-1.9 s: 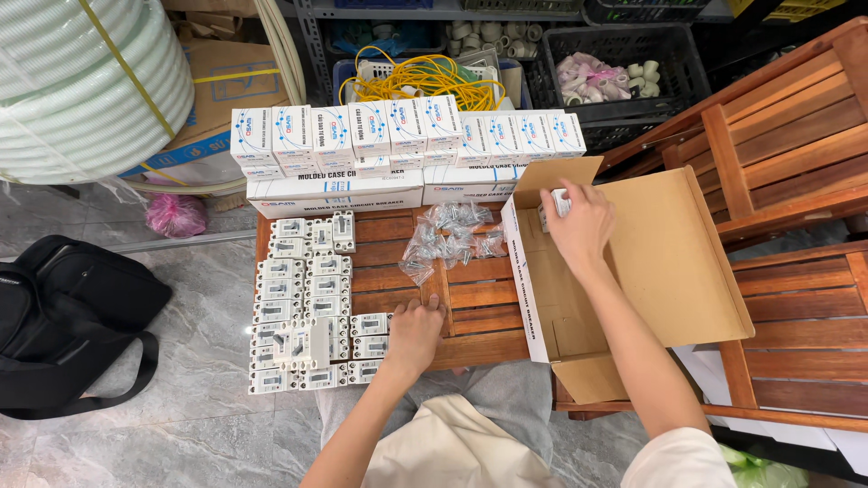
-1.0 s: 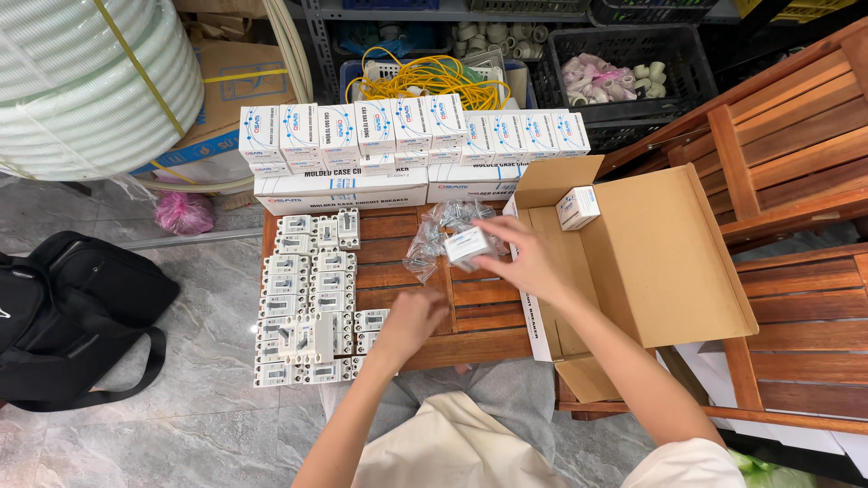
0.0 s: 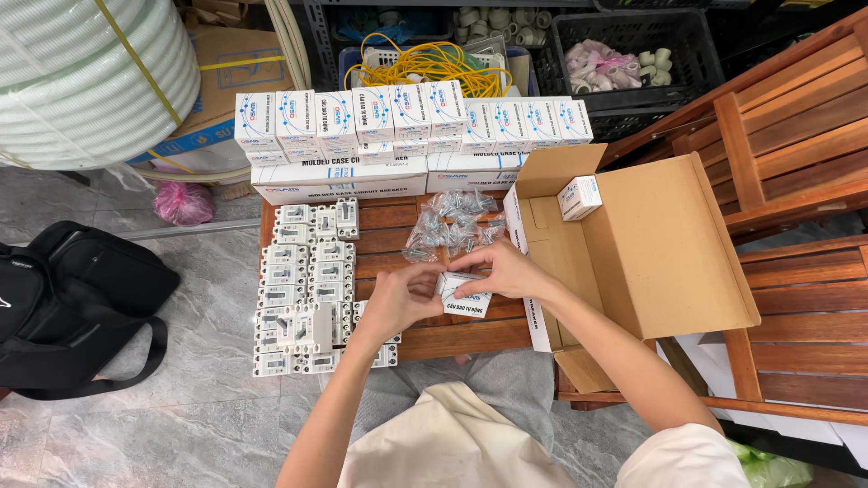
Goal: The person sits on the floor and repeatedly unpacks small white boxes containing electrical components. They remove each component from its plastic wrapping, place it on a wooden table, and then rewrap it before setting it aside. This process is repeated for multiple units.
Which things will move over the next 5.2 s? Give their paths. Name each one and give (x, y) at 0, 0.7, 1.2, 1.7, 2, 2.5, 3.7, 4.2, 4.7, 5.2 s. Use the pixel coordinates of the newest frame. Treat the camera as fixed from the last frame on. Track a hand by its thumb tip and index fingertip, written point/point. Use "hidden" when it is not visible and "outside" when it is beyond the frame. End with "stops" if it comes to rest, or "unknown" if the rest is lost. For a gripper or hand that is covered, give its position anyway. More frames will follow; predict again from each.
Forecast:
small white product box: (465, 294) (456, 288) (438, 276) (441, 272) (443, 274) stops
white circuit breaker: (321, 325) (321, 325) (321, 325) (321, 325) (321, 325) (321, 325) (382, 273) (416, 257) (434, 262) (441, 262)
left hand: (441, 303)/(446, 269) (419, 262)/(422, 253) (448, 293)/(438, 261) (453, 276)/(428, 255) (420, 279)/(431, 257) (426, 281)/(428, 253) (406, 295)/(363, 251) (434, 276)/(388, 239) (456, 277)/(428, 225) (456, 273)/(452, 231)
right hand: (456, 298)/(449, 269) (462, 294)/(447, 251) (445, 277)/(446, 250) (467, 267)/(452, 254) (472, 268)/(462, 258) (470, 268)/(461, 259) (421, 311)/(419, 258) (434, 278)/(429, 243) (448, 277)/(445, 247) (431, 292)/(456, 230)

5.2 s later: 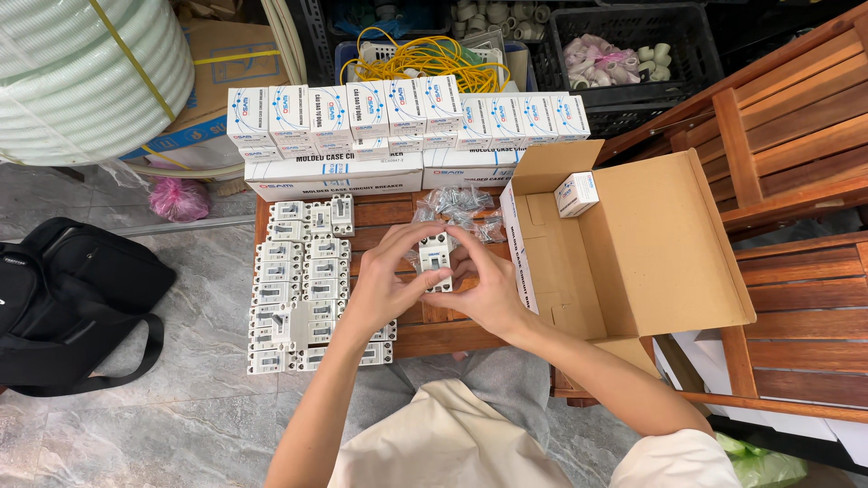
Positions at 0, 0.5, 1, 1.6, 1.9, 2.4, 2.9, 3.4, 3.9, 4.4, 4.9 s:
white circuit breaker: (434, 260) (443, 259) (445, 276) (455, 256) (453, 263) (447, 269) (442, 269) (438, 272) stops
left hand: (449, 271)/(445, 229) (440, 255)/(435, 228) (449, 269)/(455, 248) (437, 295)/(424, 249) (430, 291)/(429, 249) (428, 291)/(427, 248) (429, 290)/(428, 246) (428, 290)/(427, 248) (423, 297)/(420, 253) (434, 296)/(421, 250) (442, 259)/(435, 235)
right hand: (425, 290)/(449, 228) (430, 281)/(462, 235) (455, 282)/(440, 247) (466, 271)/(463, 236) (460, 276)/(458, 243) (451, 283)/(451, 261) (455, 283)/(454, 262) (442, 298)/(446, 269) (461, 229)/(456, 221) (444, 222)/(442, 221) (450, 229)/(443, 222)

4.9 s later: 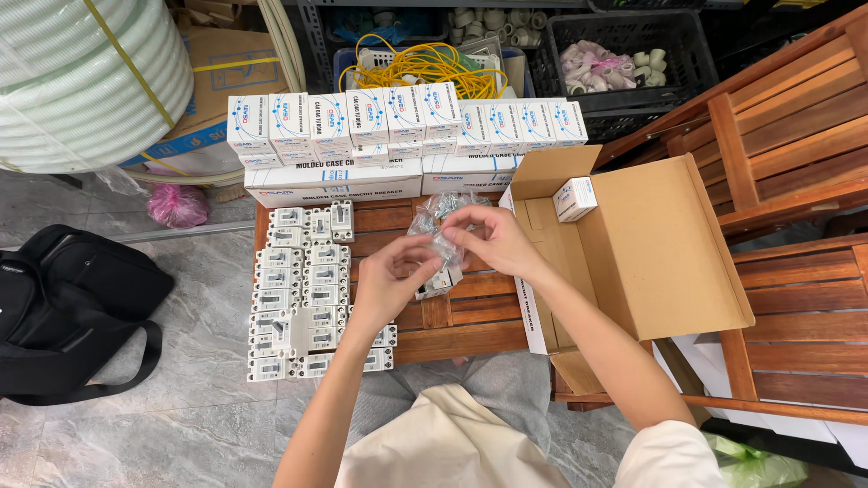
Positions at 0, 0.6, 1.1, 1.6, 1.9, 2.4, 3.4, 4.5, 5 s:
small clear bag of screws: (446, 245) (427, 256) (432, 257) (418, 272) (415, 275) hidden hidden hidden hidden
left hand: (442, 264)/(435, 240) (424, 261)/(425, 242) (432, 269)/(428, 254) (408, 280)/(400, 270) (408, 278)/(410, 272) (422, 279)/(415, 277) (412, 287)/(421, 269) (422, 296)/(430, 294) (423, 295)/(427, 296)
right hand: (449, 234)/(443, 226) (440, 270)/(429, 251) (444, 261)/(442, 248) (435, 280)/(431, 282) (420, 284)/(422, 286) (464, 258)/(460, 238) (448, 285)/(438, 275) (447, 292)/(439, 288) (448, 299)/(441, 295)

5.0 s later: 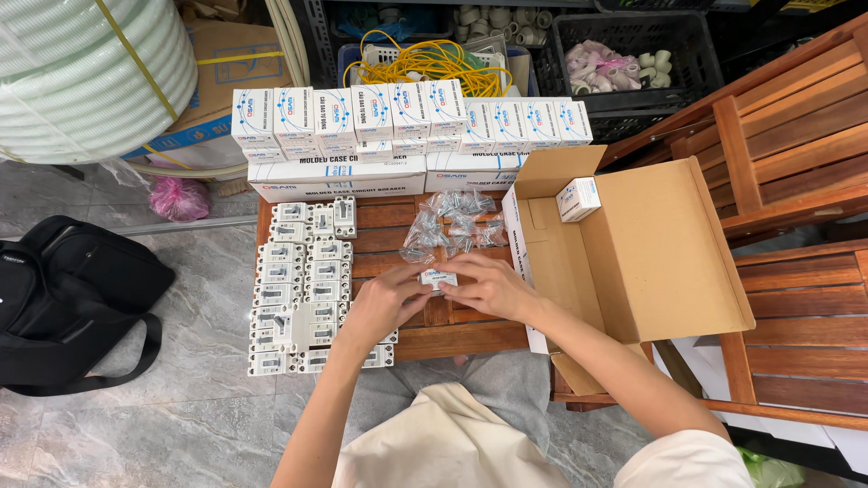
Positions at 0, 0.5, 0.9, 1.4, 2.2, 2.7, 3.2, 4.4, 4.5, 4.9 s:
small white product box: (438, 279) (438, 280) (444, 274) (511, 126) (481, 111) stops
small white product box: (578, 199) (578, 199) (578, 199) (578, 199) (578, 199) (578, 199) (578, 199) (573, 198) (565, 203) (484, 249)
white circuit breaker: hidden hidden hidden (360, 311) (373, 286) (381, 269) (374, 236) stops
white circuit breaker: hidden hidden hidden hidden hidden (390, 287) (379, 252) stops
white circuit breaker: (377, 357) (377, 357) (377, 357) (377, 357) (383, 324) (386, 309) (381, 276) stops
left hand: (425, 293)/(429, 294) (426, 294)/(428, 296) (441, 294)/(423, 258) (430, 328)/(424, 290) (417, 373)/(413, 299) (385, 324)/(392, 266) (425, 304)/(427, 284) (431, 348)/(427, 325) (431, 348)/(427, 327) (435, 275)/(436, 245)
right hand: (450, 297)/(442, 293) (447, 293)/(436, 265) (457, 284)/(447, 258) (521, 153)/(517, 128) (486, 144)/(489, 114) (488, 146)/(489, 113) (507, 153)/(506, 132) (573, 210)/(591, 198) (568, 213)/(582, 196) (488, 254)/(490, 211)

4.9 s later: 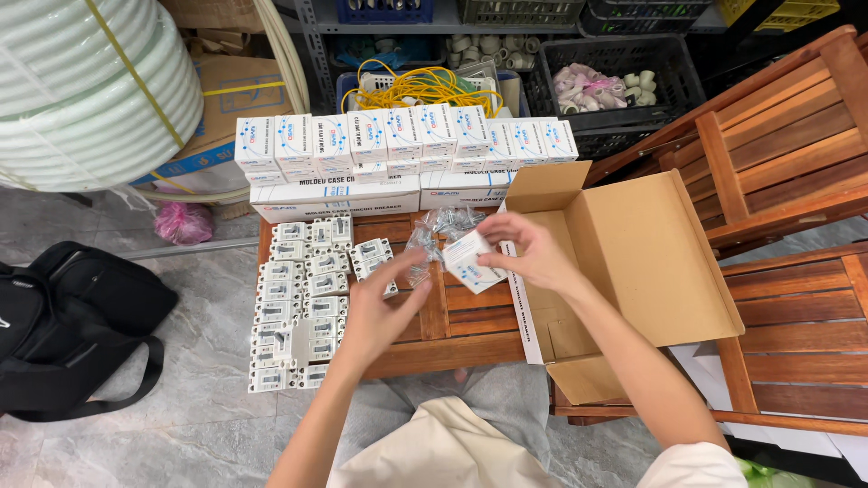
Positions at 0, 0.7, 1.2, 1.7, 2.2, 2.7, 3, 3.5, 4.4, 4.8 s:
small white product box: (473, 260) (454, 288) (441, 281) (431, 265) (416, 274) (434, 291) (428, 292) stops
left hand: (427, 286)/(427, 257) (429, 299)/(431, 265) (422, 294)/(422, 261) (407, 261)/(422, 253) (429, 288)/(404, 252) (429, 312)/(423, 260) (431, 300)/(426, 271) (409, 292)/(412, 263) (392, 291)/(393, 280) (367, 253)/(358, 259)
right hand: (478, 264)/(479, 224) (447, 279)/(437, 259) (436, 306)/(422, 255) (429, 297)/(429, 239) (426, 307)/(426, 249) (438, 305)/(444, 273) (436, 299)/(433, 278) (455, 294)/(451, 282) (460, 289)/(457, 280) (466, 268)/(460, 259)

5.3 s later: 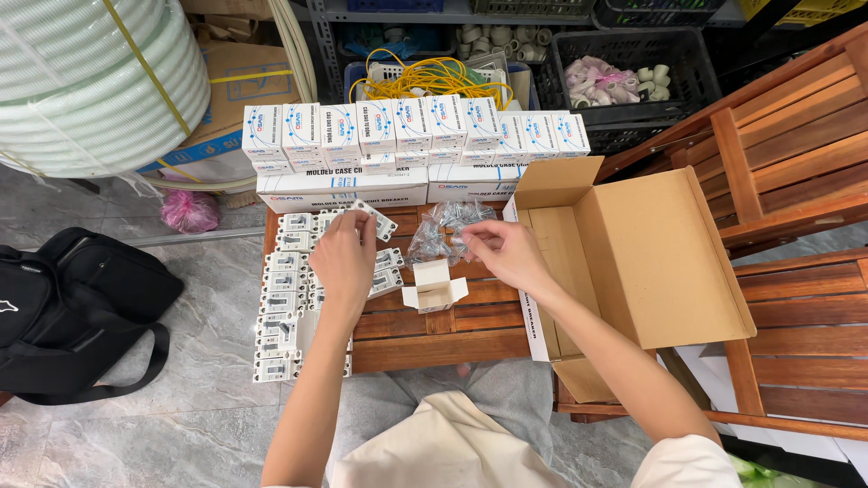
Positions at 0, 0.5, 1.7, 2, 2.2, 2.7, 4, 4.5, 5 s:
white circuit breaker: (373, 221) (427, 246) (442, 269) (443, 282) (444, 282) (440, 288) stops
left hand: (369, 221)/(365, 224) (421, 255)/(423, 243) (428, 323)/(413, 262) (428, 313)/(415, 262) (427, 312)/(413, 265) (427, 309)/(410, 265) (428, 303)/(427, 284) (430, 306)/(430, 280) (435, 307)/(431, 289)
right hand: (469, 244)/(463, 234) (435, 240)/(431, 227) (459, 266)/(461, 258) (454, 285)/(460, 274) (452, 291)/(462, 275) (439, 298)/(461, 285) (436, 295)/(457, 283) (468, 245)/(466, 234) (466, 233)/(462, 231)

